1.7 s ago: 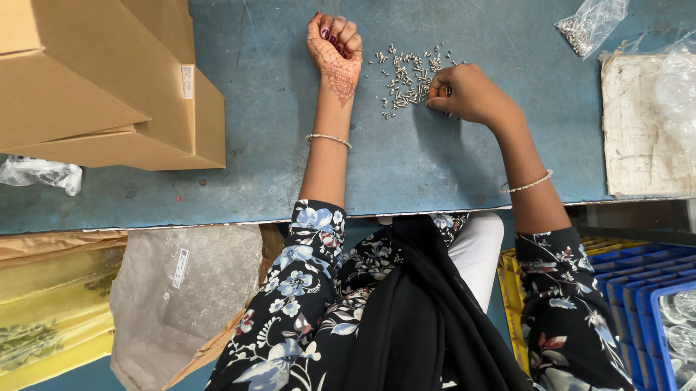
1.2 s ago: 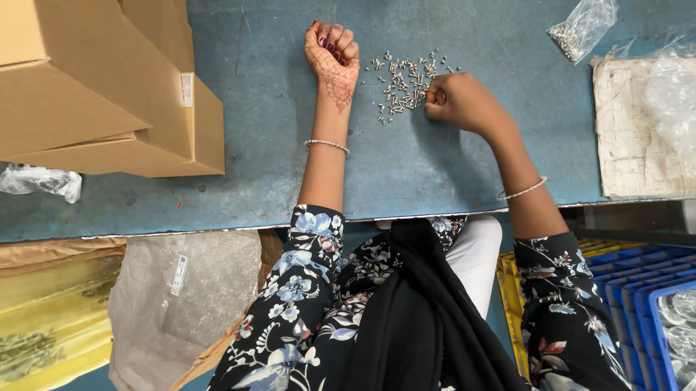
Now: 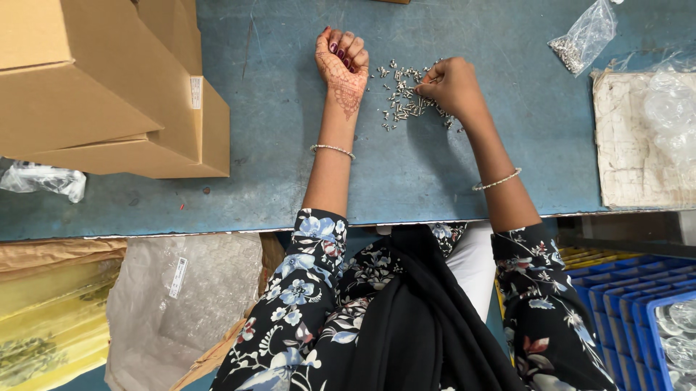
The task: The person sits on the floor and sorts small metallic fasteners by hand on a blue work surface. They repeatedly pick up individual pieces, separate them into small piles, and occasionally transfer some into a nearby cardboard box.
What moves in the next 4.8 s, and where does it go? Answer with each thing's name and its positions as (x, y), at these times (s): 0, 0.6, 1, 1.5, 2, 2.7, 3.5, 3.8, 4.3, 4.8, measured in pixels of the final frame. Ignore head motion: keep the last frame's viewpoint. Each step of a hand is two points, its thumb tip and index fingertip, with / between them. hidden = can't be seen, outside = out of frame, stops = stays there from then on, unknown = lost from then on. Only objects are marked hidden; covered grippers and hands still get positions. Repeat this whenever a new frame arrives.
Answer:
handful of small metal screws: (341, 54) (375, 51) (371, 60) (355, 54) stops
left hand: (329, 25)/(333, 49) (372, 31)/(389, 26) (372, 38)/(372, 42) (353, 31)/(350, 50) stops
right hand: (419, 90)/(428, 86) (416, 54)/(424, 51) (425, 47)/(422, 40) (417, 89)/(421, 85) (417, 88)/(421, 83) (425, 97)/(427, 91) (434, 91)/(428, 91) (427, 103)/(418, 96) (431, 104)/(432, 101) (428, 107)/(424, 100)

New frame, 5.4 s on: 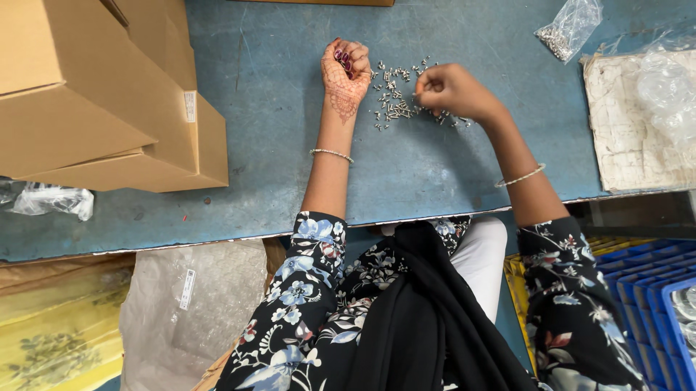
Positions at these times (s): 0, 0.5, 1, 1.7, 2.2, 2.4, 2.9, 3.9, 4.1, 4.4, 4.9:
right hand: (421, 100)/(423, 101) (425, 97)/(419, 99) (413, 107)/(415, 109) (396, 107)/(399, 104) (409, 100)/(405, 100) (398, 109)/(402, 105) (414, 86)/(412, 92) (388, 122)/(391, 119) (387, 118)/(391, 116) (408, 102)/(406, 105) (420, 98)/(414, 100)

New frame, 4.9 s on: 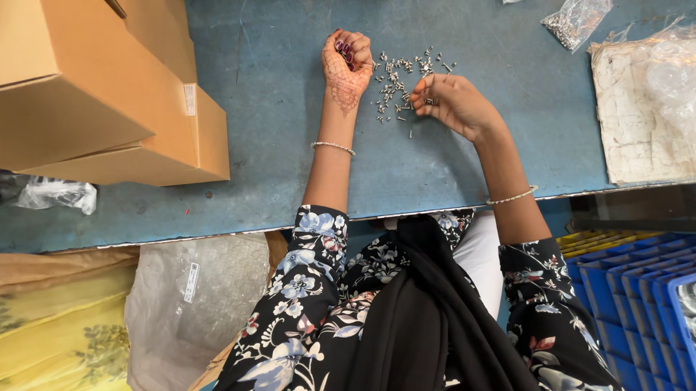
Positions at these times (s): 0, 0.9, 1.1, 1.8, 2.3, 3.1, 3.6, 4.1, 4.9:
handful of small metal screws: (345, 50) (344, 52) (344, 52) (346, 51) (376, 51) (349, 48) stops
left hand: (341, 27)/(339, 48) (341, 28)/(339, 50) (341, 28)/(338, 49) (341, 28)/(339, 48) (369, 25)/(382, 24) (345, 25)/(342, 44) unknown
right hand: (424, 88)/(417, 91) (419, 96)/(414, 96) (406, 114)/(406, 111) (400, 124)/(405, 120) (387, 39)/(394, 31) (403, 91)/(405, 86) (411, 79)/(409, 82) (393, 97)/(388, 92) (416, 106)/(413, 99)

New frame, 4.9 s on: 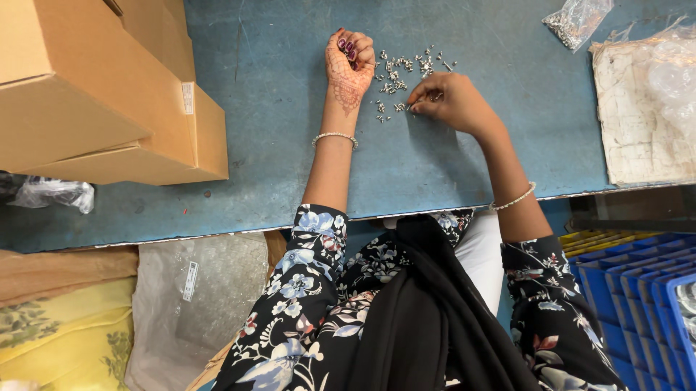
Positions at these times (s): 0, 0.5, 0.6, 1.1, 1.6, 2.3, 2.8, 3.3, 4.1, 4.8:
handful of small metal screws: (349, 50) (353, 49) (367, 49) (341, 53) stops
left hand: (344, 26)/(342, 46) (352, 22)/(350, 36) (361, 27)/(369, 28) (333, 33)/(333, 50) (335, 29)/(335, 49) stops
right hand: (415, 109)/(411, 102) (415, 72)/(412, 72) (408, 56)/(412, 52) (390, 61)/(392, 57) (387, 57)/(391, 55) (395, 79)/(396, 75) (387, 78)/(391, 77) (410, 84)/(409, 81) (399, 89)/(402, 88) (439, 95)/(430, 94)

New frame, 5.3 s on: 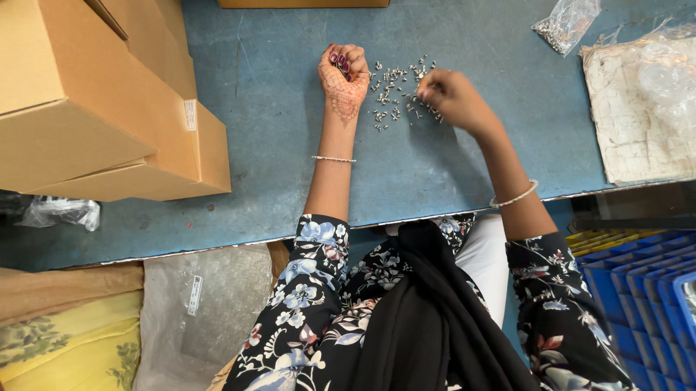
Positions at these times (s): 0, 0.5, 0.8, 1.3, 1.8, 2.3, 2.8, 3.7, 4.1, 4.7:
handful of small metal screws: (343, 64) (342, 64) (341, 62) (339, 63) (339, 63) (338, 63) (339, 64) (337, 65) (338, 64) (361, 62)
left hand: (335, 42)/(334, 61) (335, 42)/(334, 62) (334, 40)/(334, 61) (334, 40)/(332, 60) (332, 40)/(332, 60) (332, 40)/(332, 62) (332, 41)/(333, 61) (331, 42)/(331, 62) (331, 42)/(331, 62) (358, 35)/(361, 39)
right hand: (423, 94)/(421, 95) (461, 59)/(453, 65) (447, 76)/(450, 73) (444, 65)/(438, 65) (432, 66)/(433, 68) (425, 74)/(426, 73) (431, 73)/(427, 73) (456, 73)/(447, 70) (445, 86)/(445, 83) (438, 56)/(438, 53)

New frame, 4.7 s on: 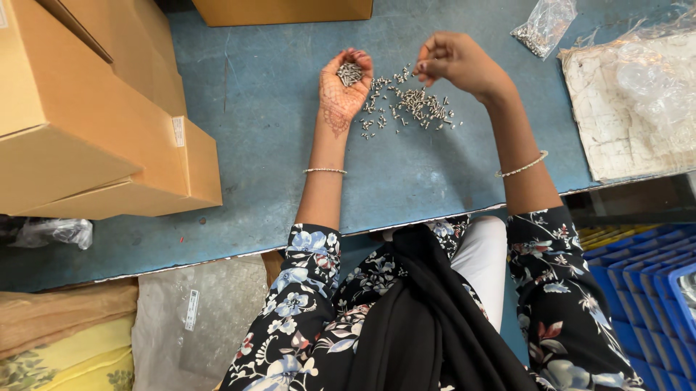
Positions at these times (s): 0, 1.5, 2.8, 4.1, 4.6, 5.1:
left hand: (345, 49)/(348, 52) (356, 56)/(351, 72) stops
right hand: (422, 65)/(422, 63) (431, 98)/(426, 92) (426, 115)/(430, 108) (450, 105)/(446, 99) (457, 98)/(448, 94) (448, 114)/(449, 110)

